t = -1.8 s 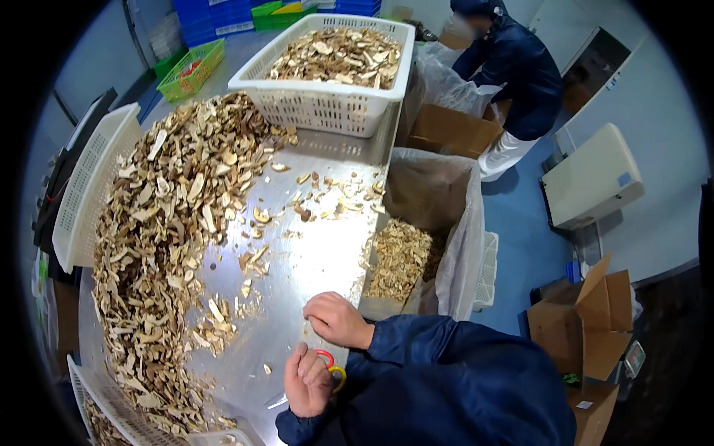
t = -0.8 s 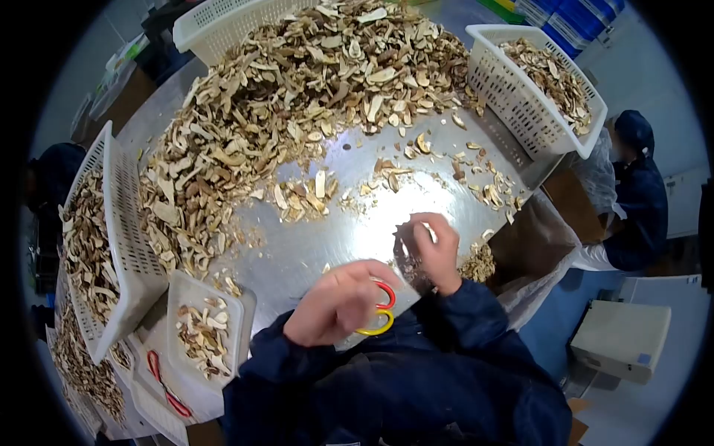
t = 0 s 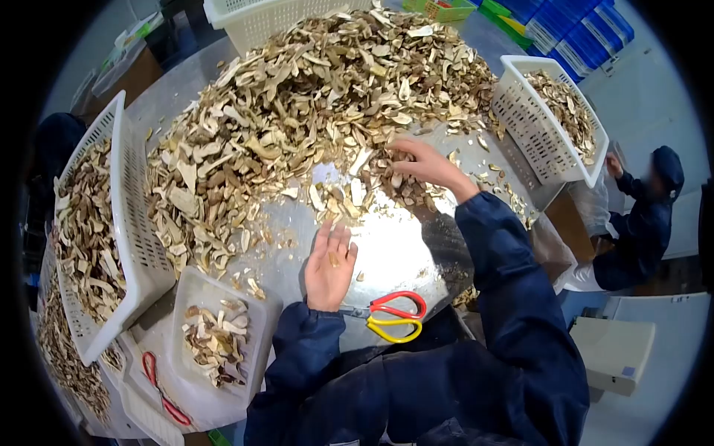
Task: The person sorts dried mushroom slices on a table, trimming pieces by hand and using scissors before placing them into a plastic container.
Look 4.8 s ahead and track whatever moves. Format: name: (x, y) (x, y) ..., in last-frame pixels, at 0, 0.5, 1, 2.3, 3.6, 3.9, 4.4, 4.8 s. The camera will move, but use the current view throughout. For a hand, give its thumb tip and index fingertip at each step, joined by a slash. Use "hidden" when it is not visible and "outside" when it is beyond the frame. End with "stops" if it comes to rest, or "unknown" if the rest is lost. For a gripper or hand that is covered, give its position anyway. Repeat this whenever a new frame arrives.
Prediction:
first handful of dried mushroom slices: hidden hidden (346, 261) (348, 265) (360, 281) (361, 280) (354, 277) (341, 275)
left hand: (323, 242)/(330, 220) (326, 244)/(334, 218) (328, 238)/(343, 220) (341, 248)/(353, 223) (372, 264)/(369, 232) (373, 260)/(373, 236) (357, 258)/(366, 241) (341, 249)/(343, 256)
right hand: (398, 163)/(393, 143) (383, 211)/(391, 205) (377, 224)/(381, 216) (376, 242)/(373, 230) (380, 261)/(383, 258) (382, 259)/(386, 254) (411, 231)/(410, 217) (432, 217)/(430, 211)

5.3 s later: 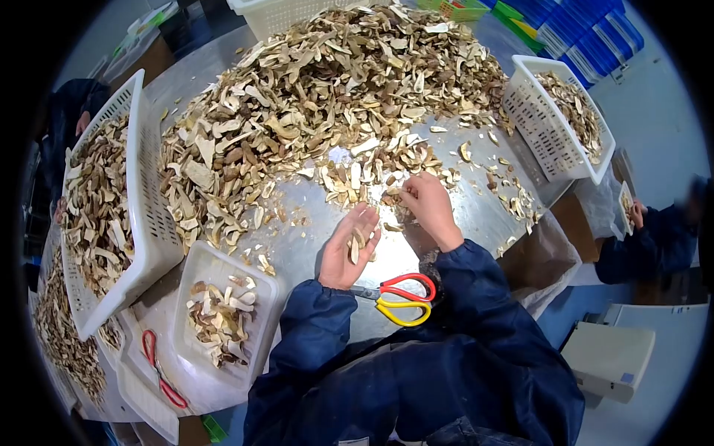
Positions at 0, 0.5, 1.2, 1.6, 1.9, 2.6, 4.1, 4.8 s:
first handful of dried mushroom slices: (357, 244) (350, 242) (353, 242) (355, 241) (352, 248) (362, 250) (363, 260) (355, 258)
left hand: (350, 221)/(363, 205) (338, 225)/(348, 218) (345, 218)/(358, 203) (343, 219)/(356, 203) (337, 221)/(350, 212) (355, 225)/(361, 216) (355, 227)/(364, 235) (348, 226)/(355, 226)
right hand: (402, 194)/(406, 192) (399, 179)/(404, 177) (370, 192)/(375, 186) (384, 187)/(389, 187) (370, 174)/(375, 178) (386, 222)/(387, 224) (389, 240)/(389, 249) (393, 235)/(393, 239)

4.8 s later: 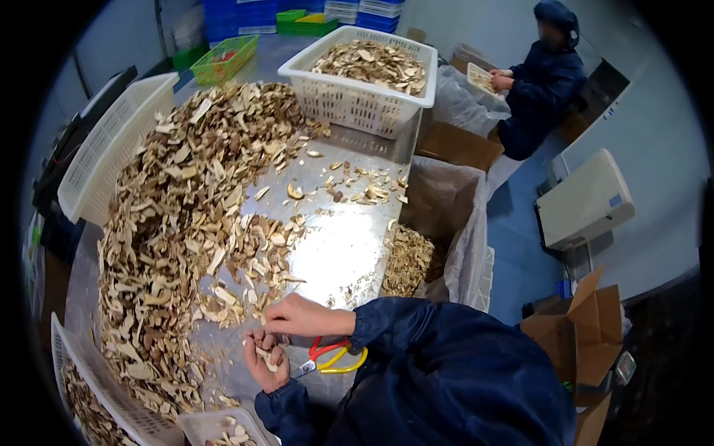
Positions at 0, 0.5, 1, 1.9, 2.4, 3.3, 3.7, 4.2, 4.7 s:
first handful of dried mushroom slices: (269, 356) (255, 360) (248, 359) (249, 349) (249, 351) (249, 349) (246, 347) (247, 345) (255, 345)
pale dried mushroom slice: hidden hidden hidden hidden hidden hidden hidden (239, 286) (247, 330)
left hand: (245, 338)/(248, 334) (224, 350)/(227, 343) (224, 352)/(225, 345) (226, 346)/(221, 330) (228, 347)/(225, 334) (227, 344)/(221, 327) (226, 346)/(219, 329) (224, 347)/(222, 323) (233, 339)/(241, 318)
right hand: (271, 324)/(277, 324) (284, 272)/(286, 269) (268, 312)/(269, 304) (230, 325)/(236, 315) (215, 310)/(217, 306) (202, 302)/(209, 301) (218, 316)/(211, 311) (237, 283)/(230, 281) (246, 333)/(253, 331)

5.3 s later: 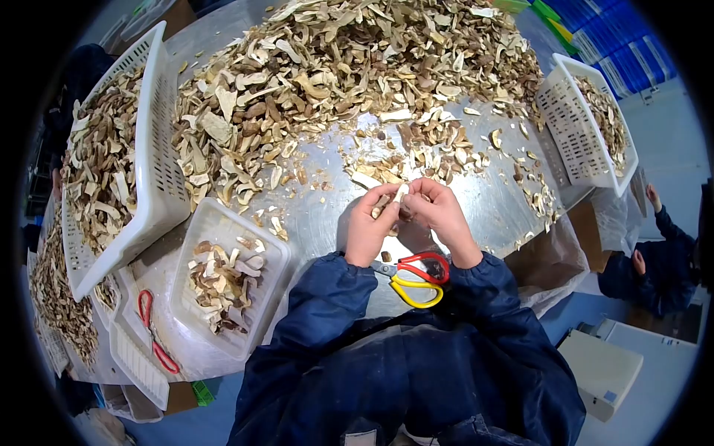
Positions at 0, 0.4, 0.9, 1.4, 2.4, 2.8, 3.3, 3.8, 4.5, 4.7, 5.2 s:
first handful of dried mushroom slices: (383, 212) (389, 214) (321, 203) (325, 198) hidden hidden hidden hidden hidden hidden hidden
second handful of dried mushroom slices: hidden hidden hidden hidden hidden hidden (370, 213) (373, 214) (351, 224) stops
pale dried mushroom slice: (402, 194) (403, 198) (375, 160) (358, 158) hidden hidden hidden hidden hidden hidden hidden
left hand: (398, 207)/(396, 188) (401, 209)/(398, 186) (305, 182)/(308, 162) (310, 180)/(315, 160) (305, 242)/(303, 214) (360, 194)/(357, 174) (376, 202)/(376, 194) (369, 201)/(372, 199) (345, 192)/(357, 190) (349, 194)/(361, 191) (354, 195)/(366, 190)
right hand: (408, 196)/(409, 200) (411, 192)/(411, 195) (374, 169)/(376, 169) (352, 163)/(355, 164) (398, 160)/(392, 158) (408, 187)/(410, 183) (392, 216)/(394, 208) (397, 210)/(399, 216) (439, 213)/(434, 206) (430, 196)/(425, 191) (486, 183)/(479, 189)

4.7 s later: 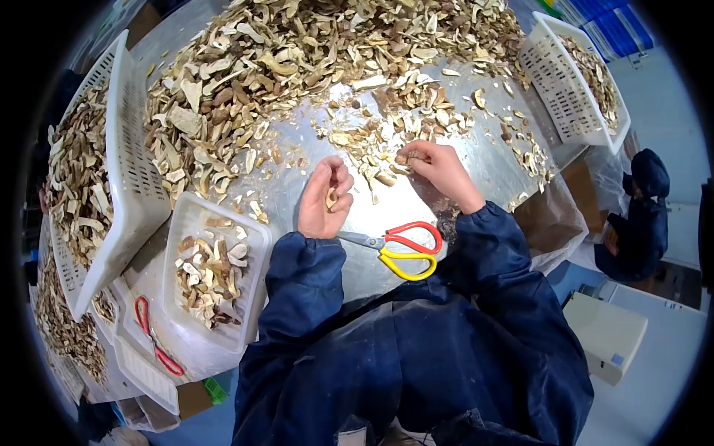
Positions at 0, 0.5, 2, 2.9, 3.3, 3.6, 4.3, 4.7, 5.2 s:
left hand: (323, 167)/(336, 162) (329, 167)/(342, 160) (328, 169)/(340, 160) (334, 166)/(353, 157) (334, 167)/(350, 165) (325, 167)/(348, 172) (340, 173)/(361, 168) stops
right hand: (413, 161)/(407, 156) (471, 142)/(464, 149) (436, 146)/(440, 150) (384, 151)/(383, 143) (412, 95)/(409, 87) (417, 120)/(415, 118) (400, 103)/(406, 92) (411, 97)/(406, 88) (393, 80)/(395, 89)

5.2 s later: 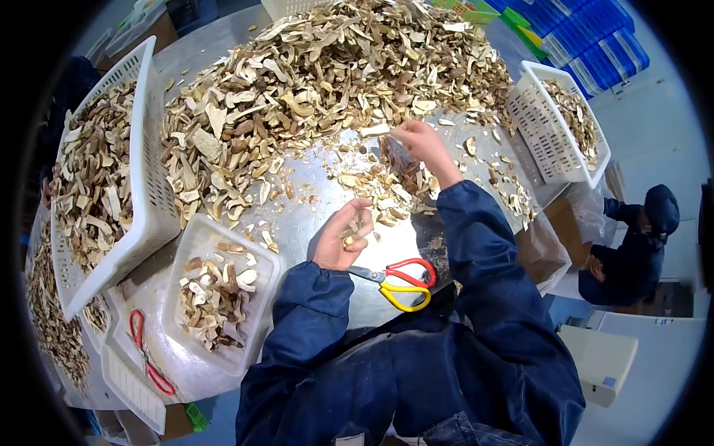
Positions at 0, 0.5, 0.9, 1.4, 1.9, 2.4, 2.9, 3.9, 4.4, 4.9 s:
second handful of dried mushroom slices: (350, 233) (352, 233) (355, 238) hidden hidden hidden hidden (370, 247) (366, 239) (351, 243)
long curved brown-edged mushroom slice: (385, 147) (396, 152) (369, 199) (380, 216) (383, 222) (387, 226) (375, 217) hidden hidden hidden
left hand: (351, 208)/(367, 203) (352, 208)/(367, 202) (356, 208)/(366, 201) (382, 224)/(382, 225) (385, 228)/(385, 228) (383, 231)/(386, 236) (377, 223)/(378, 200) (367, 220)/(374, 196) (348, 214)/(364, 206) (336, 219)/(347, 212)
right hand: (399, 130)/(399, 138) (397, 141)/(395, 150) (373, 199)/(365, 199) (384, 208)/(386, 224) (392, 213)/(397, 232) (400, 211)/(407, 233) (408, 209)/(412, 224) (414, 184)/(421, 182) (402, 169)/(408, 168) (408, 155)/(405, 156)

